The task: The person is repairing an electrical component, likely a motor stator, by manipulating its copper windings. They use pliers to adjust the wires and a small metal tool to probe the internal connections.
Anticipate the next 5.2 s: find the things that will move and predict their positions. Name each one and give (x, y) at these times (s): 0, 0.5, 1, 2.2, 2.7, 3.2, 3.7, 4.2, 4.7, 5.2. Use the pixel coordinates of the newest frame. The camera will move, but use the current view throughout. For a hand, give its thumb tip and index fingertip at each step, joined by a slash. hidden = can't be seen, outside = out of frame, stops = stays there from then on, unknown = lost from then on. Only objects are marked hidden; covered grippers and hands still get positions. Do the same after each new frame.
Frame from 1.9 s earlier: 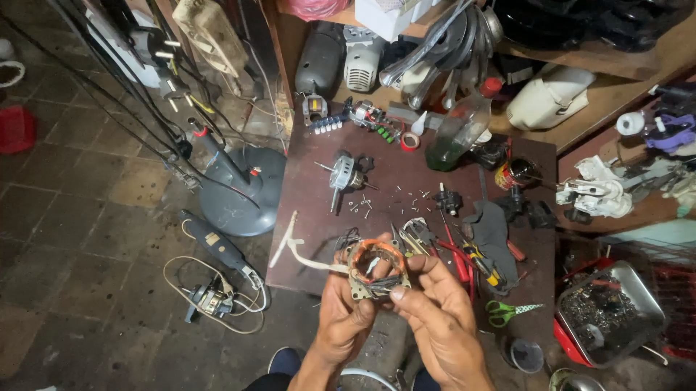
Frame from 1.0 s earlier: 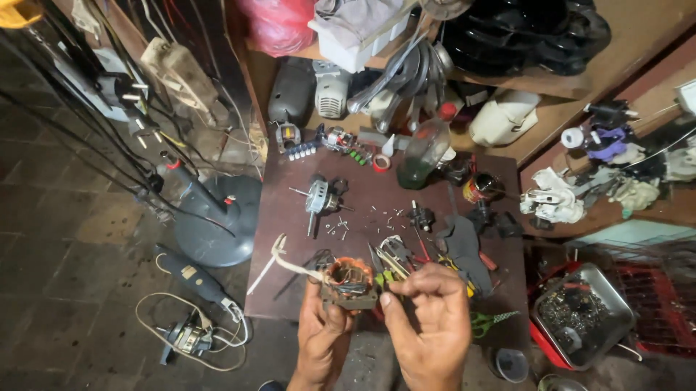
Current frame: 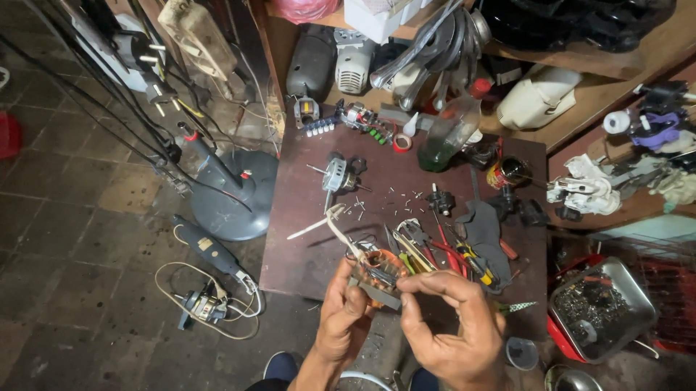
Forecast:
copper-wound motor stator with white lead: (378, 278) (381, 275) (374, 270) (324, 242) (345, 239) (352, 248) (349, 248) (332, 241) (317, 246) (315, 244)
green-handled long-nose pliers: (400, 256) (400, 256) (400, 256) (400, 256) (402, 250) (397, 260) (408, 254) (385, 282) (350, 287) (345, 286)
left hand: (360, 291)/(378, 257) (370, 293)/(369, 266) (357, 278)/(363, 263) (302, 251)/(320, 226) (326, 250)/(338, 224) (328, 256)/(358, 229) (316, 248)/(360, 229) (304, 245)/(333, 225) (298, 246)/(319, 246) (295, 240)/(320, 241)
right hand: (405, 296)/(426, 278) (404, 294)/(428, 272) (417, 281)/(440, 262) (433, 293)/(431, 290) (396, 286)/(413, 262) (389, 278)/(406, 262) (411, 272)/(414, 275) (397, 303)/(384, 309) (371, 310)/(354, 305) (370, 312)/(353, 308)

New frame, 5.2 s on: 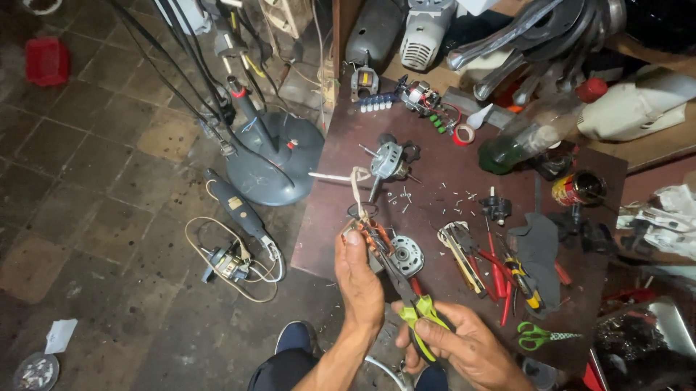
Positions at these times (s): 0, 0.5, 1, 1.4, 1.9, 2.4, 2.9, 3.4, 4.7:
copper-wound motor stator with white lead: (369, 240) (368, 242) (360, 242) (362, 242) (359, 241) (360, 242) (362, 243) (367, 245) (382, 248)
green-handled long-nose pliers: (414, 307) (412, 307) (396, 304) (396, 304) (395, 306) (396, 308) (398, 310) (400, 312) (460, 308)
left hand: (350, 234)/(373, 237) (348, 235)/(374, 231) (332, 236)/(373, 236) (333, 237)/(370, 236) (335, 240)/(357, 230) (342, 243)/(357, 230) (344, 248)/(351, 225) (346, 250)/(360, 228) (345, 240)/(395, 228)
right hand: (416, 323)/(394, 312) (414, 323)/(394, 313) (394, 318)/(389, 330) (391, 318)/(386, 335) (390, 320)/(385, 335) (391, 322)/(397, 297) (397, 323)/(399, 294) (401, 323)/(400, 292) (454, 314)/(453, 309)

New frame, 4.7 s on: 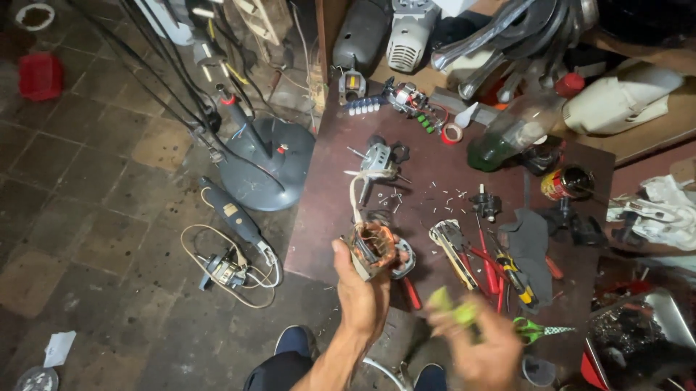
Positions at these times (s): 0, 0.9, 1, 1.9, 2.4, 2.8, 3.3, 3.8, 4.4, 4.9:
copper-wound motor stator with white lead: (371, 249) (362, 242) (361, 240) (419, 256) (432, 260) (435, 263) (428, 261) (422, 257) (418, 256) (416, 255)
green-handled long-nose pliers: (448, 306) (452, 273) (448, 271) hidden hidden hidden hidden hidden hidden hidden
left hand: (334, 243)/(383, 229) (321, 234)/(381, 220) (320, 233)/(378, 222) (413, 284)/(416, 229) (428, 290)/(428, 234) (429, 295)/(428, 240) (431, 292)/(413, 232) (428, 290)/(403, 231) (425, 290)/(402, 234) (421, 288)/(396, 234)
right hand: (443, 313)/(443, 307) (451, 292)/(463, 266) (451, 295)/(460, 259) (457, 290)/(464, 273) (453, 290)/(453, 281) (456, 294)/(455, 287) (450, 287)/(457, 273) (442, 281)/(444, 282) (440, 280)/(438, 280) (435, 284)/(435, 278)

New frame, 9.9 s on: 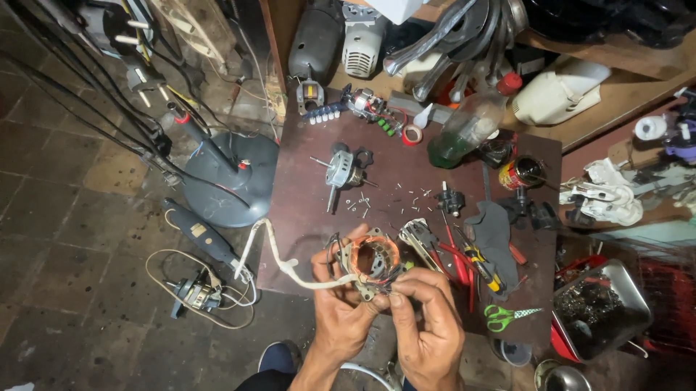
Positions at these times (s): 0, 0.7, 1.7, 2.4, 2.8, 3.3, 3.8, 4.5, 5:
copper-wound motor stator with white lead: (372, 262) (373, 264) (374, 267) (373, 266) (376, 266) (367, 258) (347, 250) (347, 250) (359, 251)
green-handled long-nose pliers: (408, 264) (408, 264) (408, 264) (408, 264) (408, 264) (408, 264) (408, 264) (442, 273) (413, 315)
left hand: (386, 298)/(351, 247) (382, 301)/(351, 250) (380, 300)/(359, 241) (373, 297)/(379, 251) (374, 297)/(380, 250) (365, 296)/(349, 238) (337, 286)/(335, 216) (330, 277)/(343, 218) (350, 283)/(344, 216)
right hand: (400, 296)/(395, 290) (396, 299)/(391, 293) (392, 307)/(384, 294) (380, 320)/(372, 291) (388, 315)/(378, 290) (467, 259)/(464, 248) (405, 293)/(420, 268) (443, 286)/(428, 272) (414, 329)/(400, 319)

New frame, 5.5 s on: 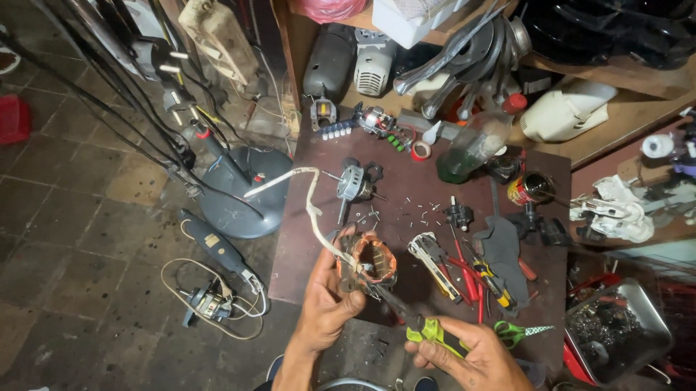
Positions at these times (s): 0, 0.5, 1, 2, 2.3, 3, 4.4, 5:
copper-wound motor stator with white lead: (369, 263) (369, 268) (366, 271) (348, 261) (325, 254) (338, 252) (341, 252) (376, 278)
green-handled long-nose pliers: (421, 325) (423, 327) (419, 326) (424, 352) (434, 320) (429, 282) (422, 283) hidden
cream-colored utility knife: (435, 268) (435, 268) (435, 268) (435, 268) (435, 268) (435, 268) (479, 238) (464, 290)
left hand: (363, 294)/(352, 227) (359, 296)/(359, 233) (349, 298)/(360, 233) (326, 282)/(345, 231) (301, 277)/(327, 225) (318, 280)/(336, 223) (295, 251)/(343, 233) (342, 267)/(375, 262)
right hand: (421, 340)/(407, 328) (413, 339)/(404, 320) (408, 341)/(410, 320) (407, 361)/(407, 336) (425, 335)/(419, 321) (422, 290)/(435, 271) (466, 257)/(469, 235) (442, 296)/(435, 262)

